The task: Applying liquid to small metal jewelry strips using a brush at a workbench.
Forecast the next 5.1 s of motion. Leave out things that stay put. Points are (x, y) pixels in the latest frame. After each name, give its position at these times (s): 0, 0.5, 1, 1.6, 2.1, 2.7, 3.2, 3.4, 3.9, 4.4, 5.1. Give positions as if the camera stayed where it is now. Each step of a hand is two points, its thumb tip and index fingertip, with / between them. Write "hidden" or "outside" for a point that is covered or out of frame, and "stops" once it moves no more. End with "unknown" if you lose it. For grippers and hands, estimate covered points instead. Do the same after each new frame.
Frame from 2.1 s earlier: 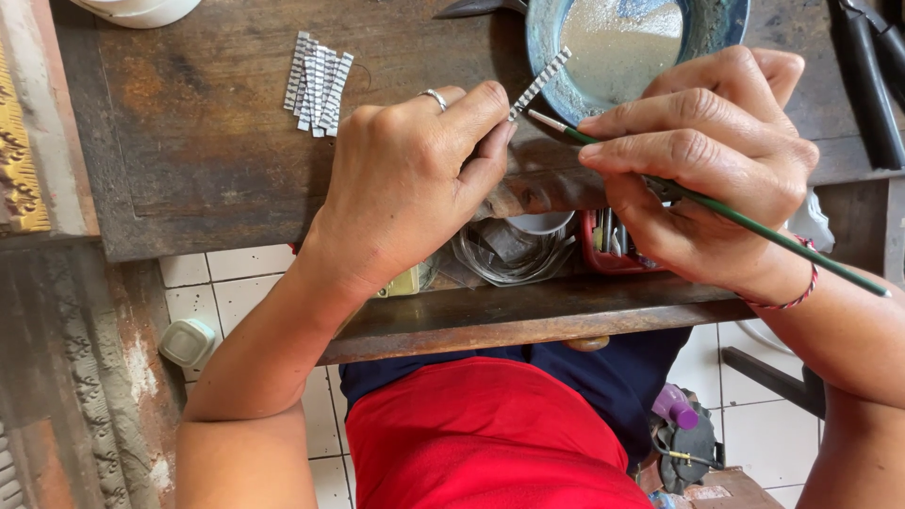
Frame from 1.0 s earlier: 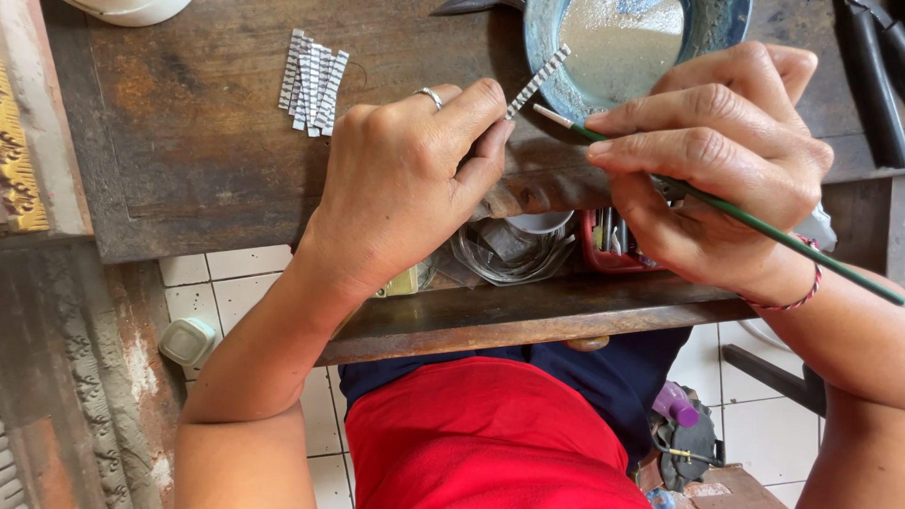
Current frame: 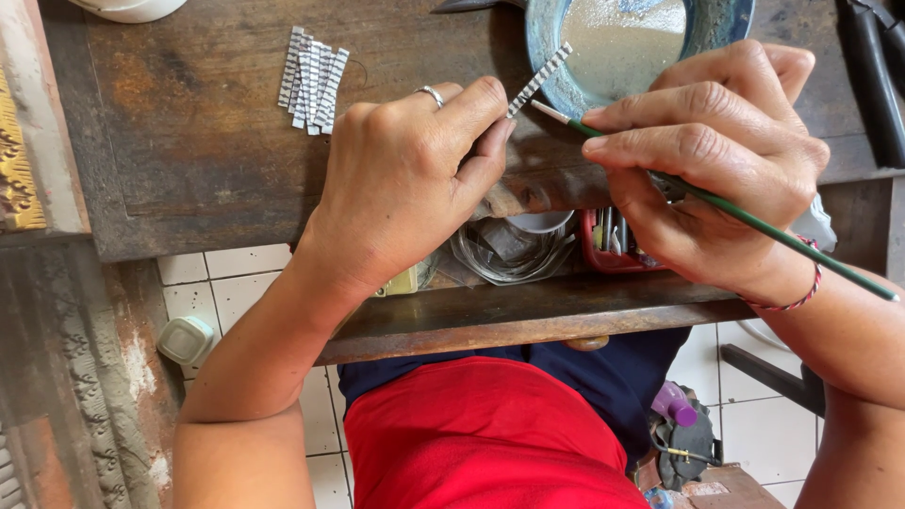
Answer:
thin green paintbrush: (715, 199) (740, 199) (731, 204) (723, 199) (726, 202) (725, 203) (726, 203) (726, 205) (737, 202) outside (848, 14)
right hand: (613, 128)/(588, 155) (628, 133)/(610, 148) (619, 142)/(601, 150) (613, 132)/(598, 151) (620, 140)/(597, 153) (620, 137)/(597, 153) (618, 134)/(596, 153) (619, 137)/(596, 154) (630, 133)/(605, 151) outside (766, 4)/outside

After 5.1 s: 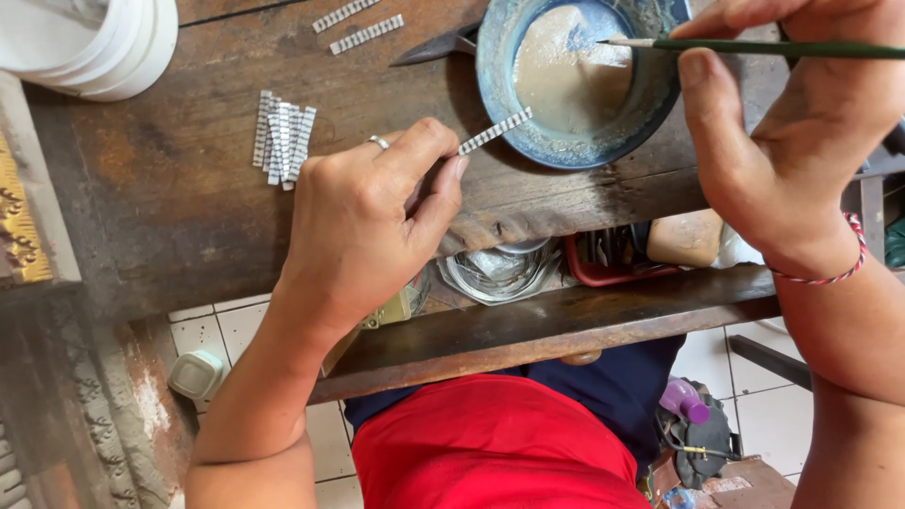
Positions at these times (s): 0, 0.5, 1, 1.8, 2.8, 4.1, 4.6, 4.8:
thin green paintbrush: (771, 48) (709, 201) (706, 201) (700, 204) (690, 219) (694, 220) (707, 199) (714, 194)
right hand: (696, 41)/(740, 28) (593, 152)/(603, 170) (586, 153)/(590, 172) (580, 154)/(586, 172) (581, 161)/(570, 183) (580, 159)/(573, 181) (601, 146)/(600, 170) (604, 142)/(610, 163)

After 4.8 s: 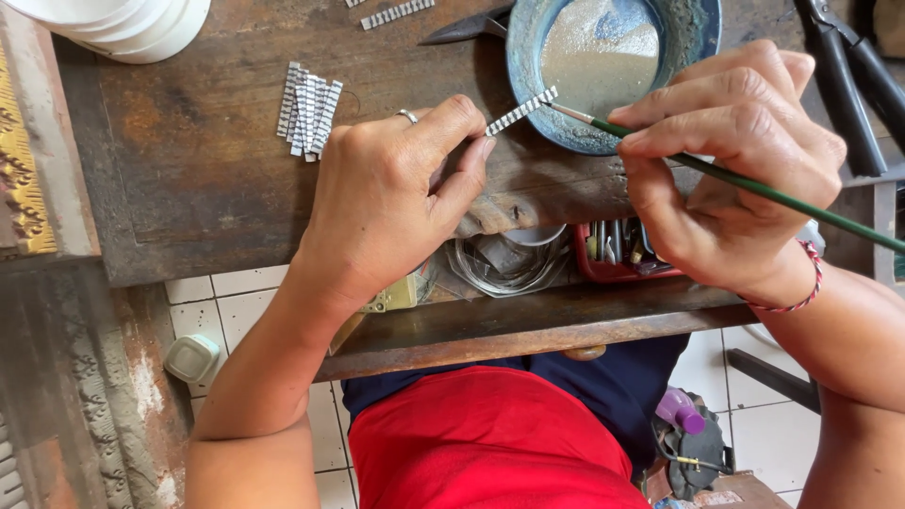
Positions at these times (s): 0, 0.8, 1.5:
thin green paintbrush: (738, 180) (722, 212) (712, 211)
right hand: (631, 125)/(635, 147) (614, 142)/(605, 167) (613, 138)/(599, 168)

